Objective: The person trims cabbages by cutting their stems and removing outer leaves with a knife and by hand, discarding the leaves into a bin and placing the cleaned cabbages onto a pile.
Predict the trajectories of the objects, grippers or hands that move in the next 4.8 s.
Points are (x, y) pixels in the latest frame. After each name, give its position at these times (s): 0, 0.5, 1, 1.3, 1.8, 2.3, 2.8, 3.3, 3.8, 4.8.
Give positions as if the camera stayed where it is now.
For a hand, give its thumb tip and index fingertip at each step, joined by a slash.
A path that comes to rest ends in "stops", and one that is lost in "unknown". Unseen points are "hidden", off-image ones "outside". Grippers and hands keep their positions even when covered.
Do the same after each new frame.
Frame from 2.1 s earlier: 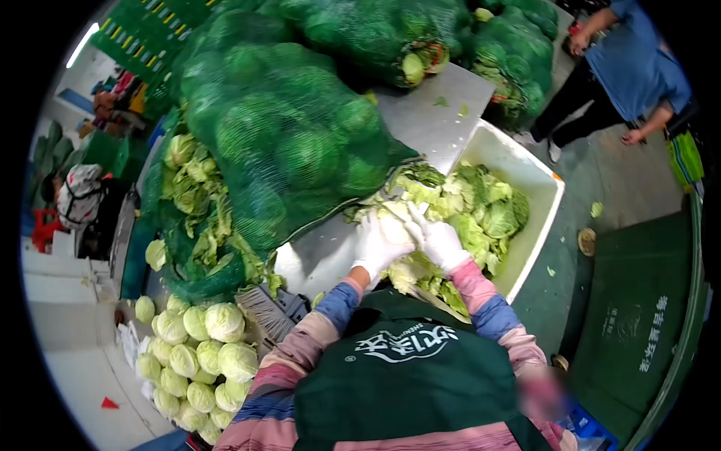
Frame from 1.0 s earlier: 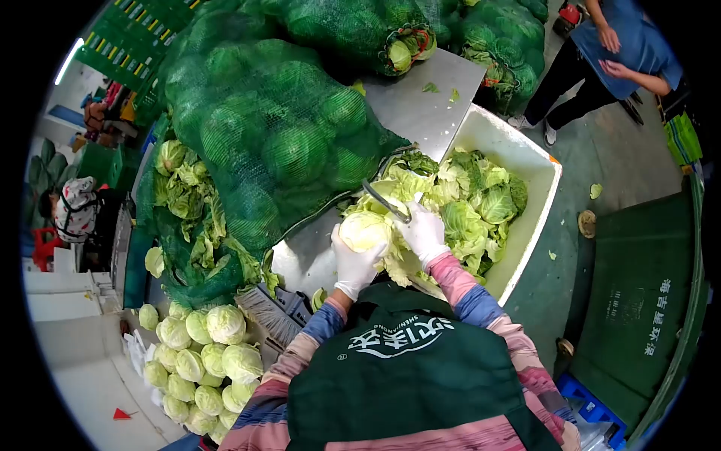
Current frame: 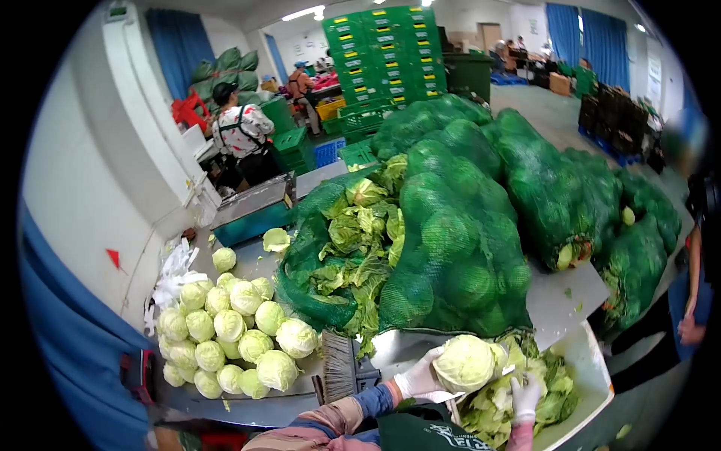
small knife: hidden hidden hidden hidden (404, 351) (430, 321) (413, 367) (448, 355) (455, 365) (479, 381)
pale green cabbage: (464, 363) (466, 370) (459, 376) (397, 327) (341, 321) (368, 326) (252, 252) (284, 261) stops
pale green cabbage: (395, 223) (395, 223) (395, 223) (395, 223) (395, 223) (395, 223) (395, 223) (395, 223) (397, 247) (452, 355)
left hand: (439, 347)/(464, 351) (443, 348)/(471, 357) (445, 369)/(466, 361) (390, 321)/(426, 326) (349, 331)/(367, 322) (348, 315)/(376, 310) (249, 242)/(262, 240) (386, 252)/(383, 266) (401, 241)/(413, 247) (438, 382)/(447, 333)
right hand: (510, 380)/(520, 372) (463, 401)/(502, 353) (493, 393)/(501, 373) (508, 393)/(530, 373) (398, 365)/(413, 332) (405, 336)/(406, 334) (413, 382)/(418, 371) (443, 359)/(450, 346) (448, 376)/(458, 361) (471, 379)/(478, 376)

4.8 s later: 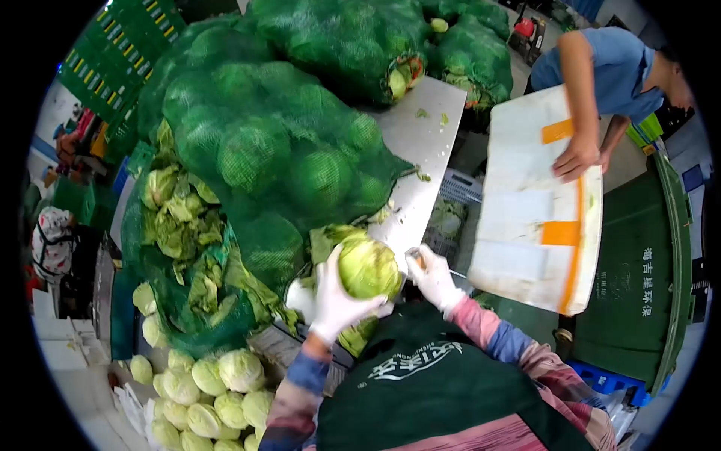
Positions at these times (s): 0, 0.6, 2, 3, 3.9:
small knife: (415, 256) (417, 258) (409, 257) (403, 202) (390, 239)
pale green cabbage: (367, 268) (395, 245) (358, 277) (384, 258) (380, 265)
left hand: (381, 297)/(340, 246) (406, 269)/(368, 224) (352, 280)/(334, 275) (386, 259)/(352, 253) (375, 279)/(347, 258)
right hand: (405, 262)/(408, 252) (416, 261)/(421, 256) (403, 271)/(399, 243) (400, 209)/(405, 183) (388, 246)/(395, 241)

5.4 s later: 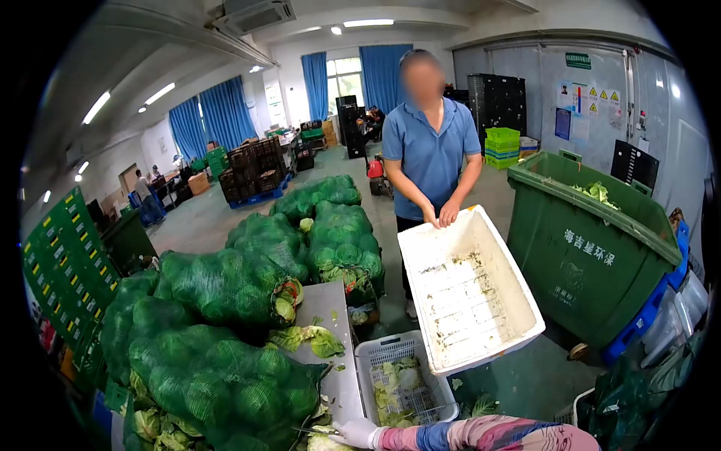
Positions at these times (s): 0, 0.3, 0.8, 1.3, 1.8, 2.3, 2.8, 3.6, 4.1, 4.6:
small knife: hidden (316, 436) (372, 413) (416, 388) (342, 397) (339, 392) (361, 390) (367, 377) (341, 375) (340, 392)
pale green cabbage: hidden (328, 450) outside (310, 446) (346, 402) (339, 398) (344, 411) (341, 405) (344, 399) (338, 402)

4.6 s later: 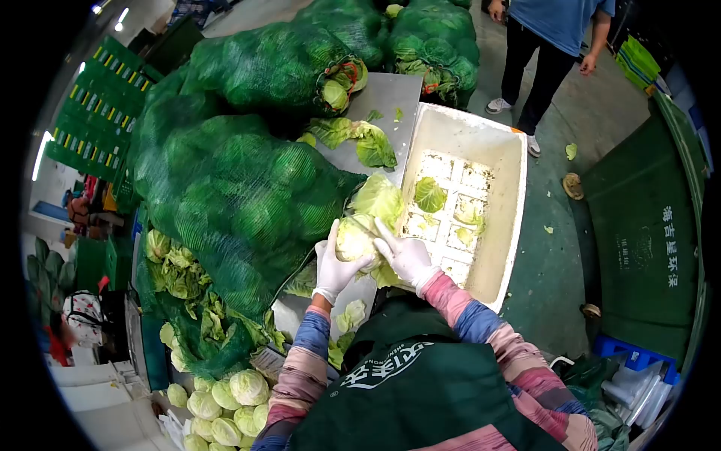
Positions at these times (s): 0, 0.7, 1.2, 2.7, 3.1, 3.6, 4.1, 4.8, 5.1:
small knife: (365, 229) (372, 190) (387, 204) (366, 221) (346, 215) (352, 213) (367, 204) (385, 208) (391, 210)
left hand: (369, 261)/(331, 222) (371, 268)/(337, 225) (366, 274)/(335, 230) (363, 265)/(330, 224) (368, 269)/(335, 225) (364, 268)/(332, 227) (359, 273)/(336, 223) (384, 259)/(344, 229) (374, 272)/(339, 234)
right hand: (377, 243)/(379, 217) (374, 209)/(385, 184) (379, 219)/(395, 186) (373, 242)/(381, 222) (364, 242)/(378, 225) (374, 234)/(373, 222) (366, 227)/(370, 199) (370, 235)/(377, 209) (393, 230)/(402, 220)

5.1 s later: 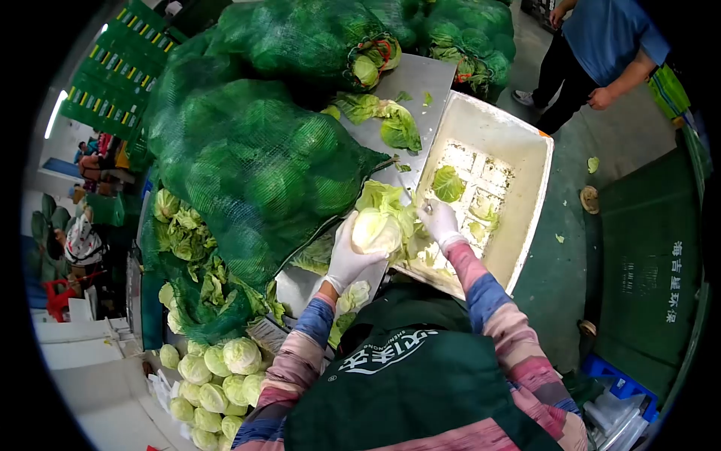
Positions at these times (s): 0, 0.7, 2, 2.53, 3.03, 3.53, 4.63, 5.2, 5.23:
small knife: (410, 194) (398, 183) (429, 194) (375, 210) (383, 202) (418, 197) (485, 208) (370, 257) (371, 259)
pale green cabbage: (376, 231) (384, 217) (392, 240) (378, 244) (376, 244) (360, 249) (204, 314) (172, 346) (172, 346)
left hand: (385, 255)/(354, 212) (391, 236)/(349, 219) (401, 262)/(371, 222) (379, 273)/(350, 230) (387, 270)/(344, 239) (352, 254)/(347, 242) (197, 328)/(193, 308) (147, 279)/(159, 259) (150, 261)/(161, 242)
right hand: (409, 215)/(419, 206) (397, 207)/(398, 210) (429, 192)/(432, 198) (381, 224)/(390, 210) (378, 228)/(386, 218) (407, 219)/(419, 208) (482, 217)/(487, 210) (381, 260)/(382, 249) (378, 263)/(380, 252)

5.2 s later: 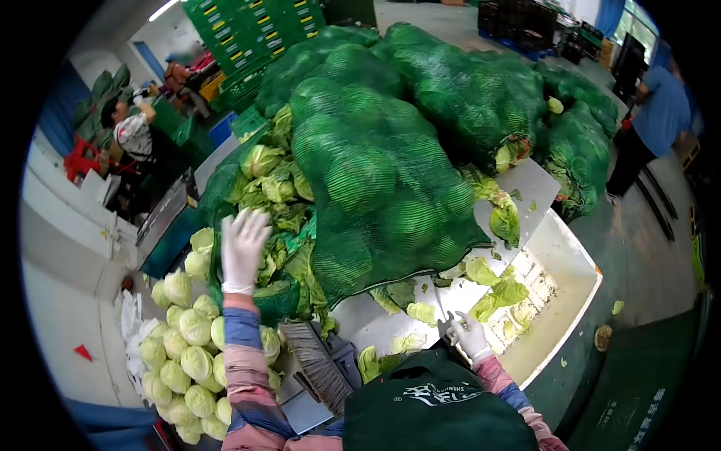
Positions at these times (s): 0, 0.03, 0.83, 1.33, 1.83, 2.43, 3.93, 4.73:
small knife: (443, 317) (443, 318) (365, 108) (453, 149) (421, 154) (448, 216) (369, 301) (457, 191)
green mesh sack of cabbages: (377, 192) (377, 192) (377, 192) (377, 192) (377, 192) (383, 196) (360, 209) (387, 191)
left hand: (225, 224)/(246, 212) (248, 210)/(265, 199) (357, 156)/(344, 147) (348, 158)/(342, 150) (342, 159)/(342, 154) (395, 183)/(386, 180) (290, 289)/(294, 286) (347, 266)/(345, 242)
right hand: (453, 323)/(454, 314) (450, 324)/(452, 316) (383, 124)/(387, 118) (465, 158)/(461, 150) (438, 170)/(441, 171) (462, 248)/(459, 225) (374, 316)/(376, 304) (484, 204)/(483, 194)

